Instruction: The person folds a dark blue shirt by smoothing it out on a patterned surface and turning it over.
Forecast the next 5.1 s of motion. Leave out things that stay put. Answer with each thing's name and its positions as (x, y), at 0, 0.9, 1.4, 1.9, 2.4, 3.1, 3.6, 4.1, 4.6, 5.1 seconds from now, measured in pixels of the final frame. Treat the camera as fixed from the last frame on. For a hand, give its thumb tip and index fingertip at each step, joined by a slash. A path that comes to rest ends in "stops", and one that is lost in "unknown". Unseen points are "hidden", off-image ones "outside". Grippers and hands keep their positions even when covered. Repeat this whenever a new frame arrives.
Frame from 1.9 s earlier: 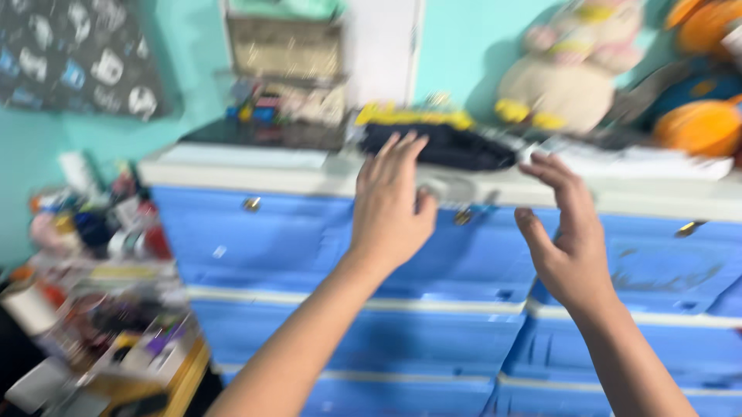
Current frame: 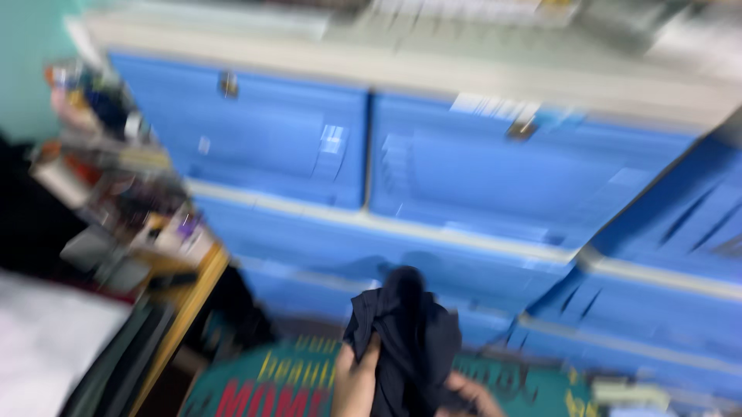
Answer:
dark blue T-shirt with cross logo: (403, 345) outside outside outside outside (341, 391) outside outside outside outside
left hand: (373, 332)/(367, 320) outside/(345, 409) (267, 415)/(270, 407) outside/(326, 366) (394, 337)/(407, 328) (269, 285)/(278, 272) (207, 370)/(226, 355) (301, 322)/(296, 298) outside outside
right hand: (457, 409)/(460, 387) outside/(348, 409) (439, 416)/(427, 407) (445, 405)/(432, 408) outside/(427, 366) outside/(429, 390) outside (595, 378)/(611, 357) outside outside

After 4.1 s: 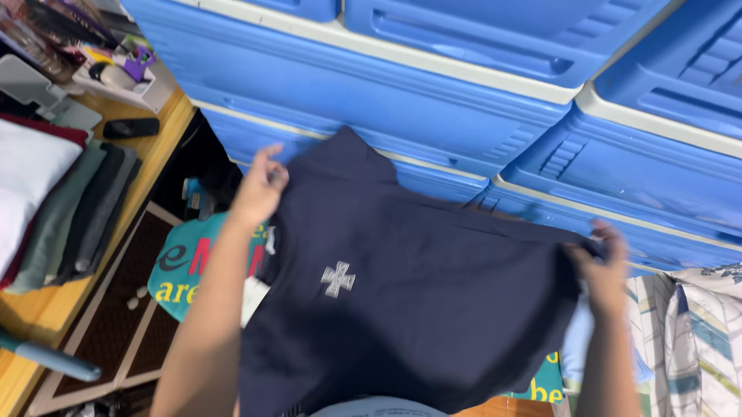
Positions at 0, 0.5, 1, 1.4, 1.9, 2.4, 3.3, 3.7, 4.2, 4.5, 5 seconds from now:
dark blue T-shirt with cross logo: (400, 290) (394, 298) (385, 306) (378, 303) (383, 295) (384, 291) (382, 287) (385, 288) (378, 280) stops
left hand: (287, 172)/(281, 146) (261, 297)/(243, 299) (240, 316)/(228, 324) (229, 351)/(217, 358) (395, 312)/(387, 282) (238, 313)/(214, 293) (219, 289)/(228, 268) (261, 279)/(259, 276) (245, 291)/(234, 285) (234, 285)/(240, 287) (254, 278)/(262, 278)
right hand: (570, 247)/(593, 231) (502, 362)/(528, 351) (507, 383)/(519, 379) (502, 401)/(505, 399) (419, 308)/(415, 286) (499, 269)/(528, 253) (443, 256)/(459, 229) (275, 300)/(271, 269) (264, 279)/(265, 266) (267, 271)/(267, 264) (267, 269)/(272, 259)

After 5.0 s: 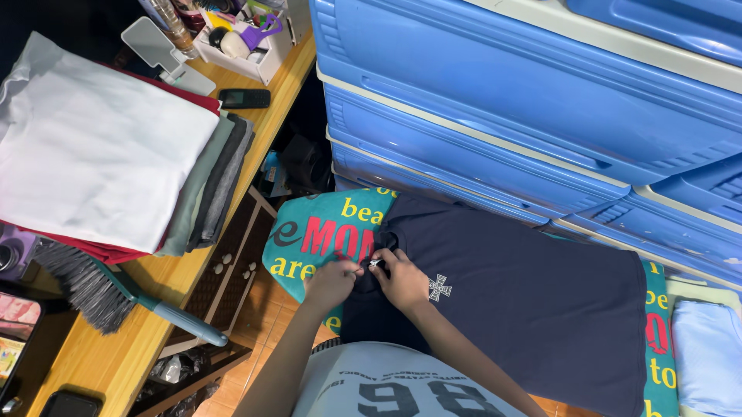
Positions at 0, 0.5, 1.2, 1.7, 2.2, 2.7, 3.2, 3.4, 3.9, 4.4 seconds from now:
left hand: (355, 275)/(361, 276) (363, 265)/(362, 270) (367, 278)/(370, 273) (368, 288)/(351, 281) (347, 298)/(355, 279) (346, 303)/(349, 292) (362, 272)/(363, 274) (366, 271)/(367, 272) (356, 270)/(357, 270) (372, 246)/(365, 240)
right hand: (371, 268)/(375, 258) (372, 270)/(375, 261) (380, 262)/(376, 254) (384, 261)/(376, 251) (384, 260)/(376, 253) (383, 260)/(373, 253) (384, 279)/(381, 260) (387, 277)/(391, 266) (402, 285)/(399, 262) (500, 306)/(519, 286)

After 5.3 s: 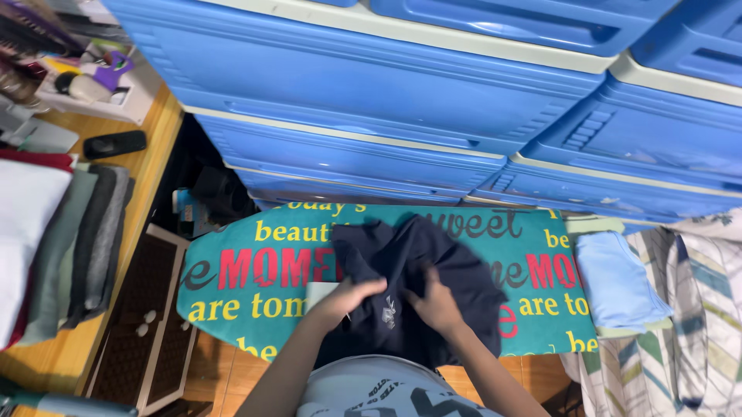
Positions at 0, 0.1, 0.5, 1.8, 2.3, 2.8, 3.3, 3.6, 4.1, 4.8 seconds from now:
dark blue T-shirt with cross logo: (412, 292) (389, 317) (486, 300) (380, 250) (389, 251) (355, 268) (379, 174) (403, 199) (379, 279) (396, 288)
left hand: (380, 280)/(382, 273) (358, 254)/(376, 254) (330, 225)/(346, 219) (291, 266)/(277, 259) (282, 254)/(287, 251) (241, 331)/(243, 312) (234, 162)/(232, 147) (270, 228)/(274, 199) (268, 317)/(256, 300) (251, 333)/(253, 332)
right hand: (403, 287)/(421, 263) (413, 280)/(417, 268) (571, 245)/(563, 217) (502, 246)/(503, 253) (522, 261)/(526, 258) (474, 286)/(492, 277) (559, 163)/(569, 153) (596, 229)/(599, 226) (508, 310)/(507, 308) (555, 354)/(548, 351)

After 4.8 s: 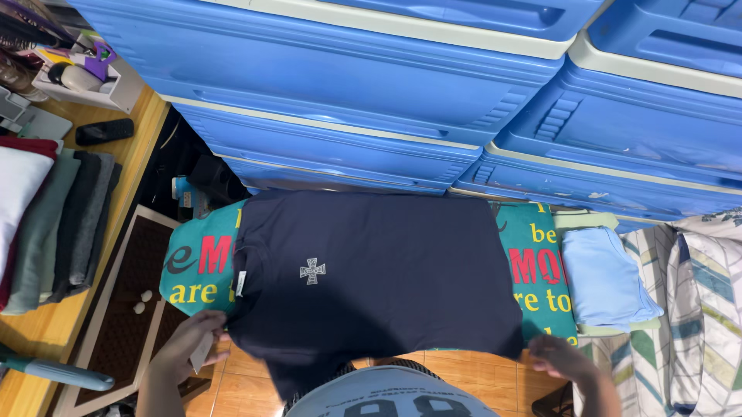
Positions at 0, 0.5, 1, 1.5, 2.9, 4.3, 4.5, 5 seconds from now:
dark blue T-shirt with cross logo: (371, 278) (371, 272) (370, 273) (377, 276) (377, 268) (385, 264) (381, 263) (373, 266)
left hand: (222, 317)/(228, 316) (218, 314)/(214, 320) (244, 339)/(242, 346) (233, 340)/(232, 343) (260, 192)/(250, 187) (368, 281)/(357, 252) (322, 285)/(305, 258) (240, 333)/(219, 335)
right hand: (532, 349)/(526, 346) (510, 290)/(518, 290) (504, 322)/(524, 331) (524, 355)/(530, 357) (506, 210)/(516, 210) (443, 282)/(444, 257) (487, 279)/(490, 254) (508, 289)/(528, 275)

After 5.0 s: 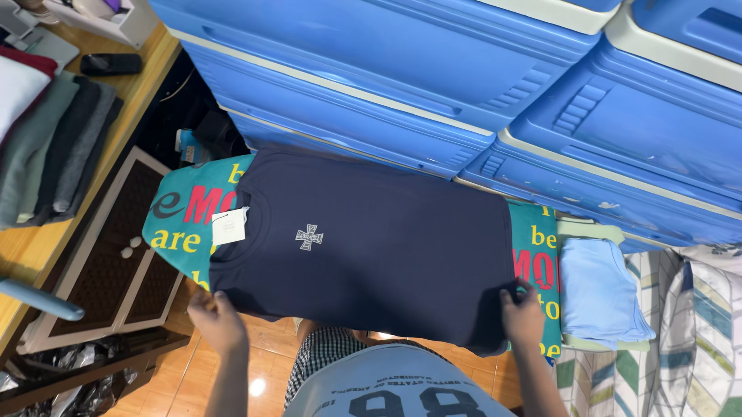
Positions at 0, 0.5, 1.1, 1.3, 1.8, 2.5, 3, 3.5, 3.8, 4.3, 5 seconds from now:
dark blue T-shirt with cross logo: (365, 247) (370, 247) (378, 247) (379, 228) (374, 228) (384, 214) (373, 247) (373, 255) (374, 252) (373, 255) (371, 247)
left hand: (221, 291)/(200, 290) (222, 284)/(222, 286) (219, 222)/(226, 205) (215, 213)/(229, 197) (251, 248)/(250, 247) (236, 182)/(243, 177) (234, 293)/(239, 298) (246, 334)/(244, 342) (254, 305)/(233, 286) (358, 295)/(355, 262) (302, 274)/(288, 239)
right hand: (500, 292)/(523, 281) (501, 286)/(510, 294) (520, 226)/(524, 210) (537, 217)/(546, 199) (505, 250)/(496, 249) (521, 262)/(523, 250) (497, 346)/(511, 357) (497, 374)/(506, 376) (506, 329)/(517, 338) (397, 306)/(400, 274) (435, 261)/(449, 234)

